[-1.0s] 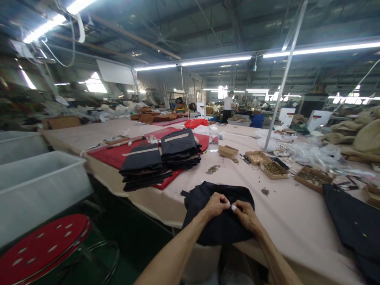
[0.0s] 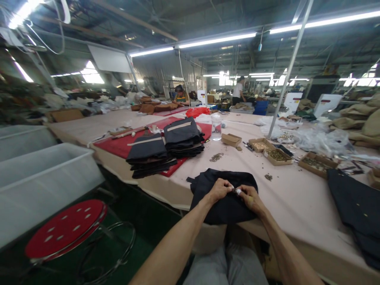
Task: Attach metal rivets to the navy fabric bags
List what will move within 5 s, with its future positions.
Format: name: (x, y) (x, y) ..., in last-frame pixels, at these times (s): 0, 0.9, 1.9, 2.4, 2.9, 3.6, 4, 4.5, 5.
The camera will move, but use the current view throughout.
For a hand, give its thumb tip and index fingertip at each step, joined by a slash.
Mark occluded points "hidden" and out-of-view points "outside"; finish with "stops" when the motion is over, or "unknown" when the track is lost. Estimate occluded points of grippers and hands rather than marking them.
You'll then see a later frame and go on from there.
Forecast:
navy fabric bag: (224, 198) (218, 192) (221, 199) (224, 198) (219, 194) (217, 195) stops

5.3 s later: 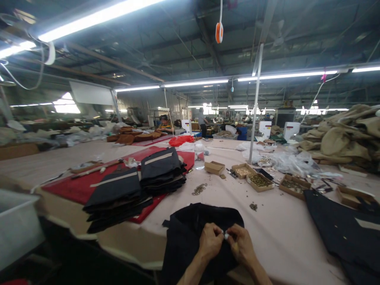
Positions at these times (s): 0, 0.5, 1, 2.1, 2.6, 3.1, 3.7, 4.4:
right hand: (231, 237)/(227, 237) (232, 237)/(228, 237) (232, 237)/(228, 236) (236, 237)/(235, 234) (232, 235)/(231, 233) stops

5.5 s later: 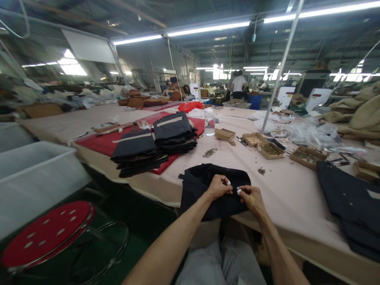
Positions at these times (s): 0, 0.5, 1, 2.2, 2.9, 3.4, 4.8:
left hand: (233, 188)/(231, 186) (230, 190)/(230, 190) (228, 188)/(228, 188) (227, 190)/(228, 187) (223, 184)/(222, 181) (220, 184)/(219, 181) (221, 188)/(220, 185)
right hand: (240, 191)/(238, 190) (236, 192)/(235, 195) (231, 192)/(230, 186) (231, 188)/(232, 188) (227, 184)/(227, 185) (226, 188)/(223, 184) (229, 189)/(229, 189)

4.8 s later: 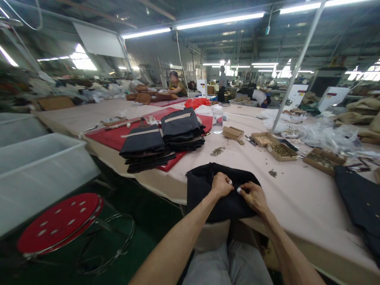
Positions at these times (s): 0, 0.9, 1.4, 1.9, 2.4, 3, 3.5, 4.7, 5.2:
left hand: (232, 188)/(231, 185) (234, 188)/(232, 186) (233, 183)/(232, 181) (230, 185)/(229, 183) (232, 187)/(231, 185) (230, 185)/(232, 185) (229, 185)/(230, 185) (226, 177)/(224, 177) (210, 205)/(203, 192)
right hand: (241, 190)/(240, 190) (267, 186)/(264, 181) (284, 170)/(283, 168) (280, 171)/(282, 173) (273, 169)/(272, 171) (238, 188)/(235, 188) (236, 188)/(236, 189) (243, 193)/(243, 188) (244, 197)/(242, 195)

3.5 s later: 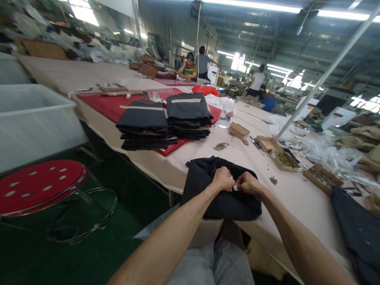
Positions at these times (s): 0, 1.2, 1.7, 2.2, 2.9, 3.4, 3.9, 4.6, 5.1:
navy fabric bag: (221, 189) (224, 188) (226, 197) (232, 205) (227, 223) (224, 227) (239, 215) (233, 255) (232, 217)
left hand: (232, 185)/(233, 185) (233, 176)/(230, 175) (212, 202)/(208, 188) (211, 215)/(210, 207) (172, 275)/(163, 273) outside (210, 237)/(208, 236) (183, 259)/(179, 263) (218, 169)/(222, 176)
right hand: (239, 190)/(238, 190) (247, 197)/(247, 190) (247, 201)/(246, 198) (263, 204)/(270, 191) (258, 191)/(251, 184) (278, 191)/(273, 182) (285, 196)/(278, 193) (243, 243)/(233, 224) (282, 205)/(279, 187)

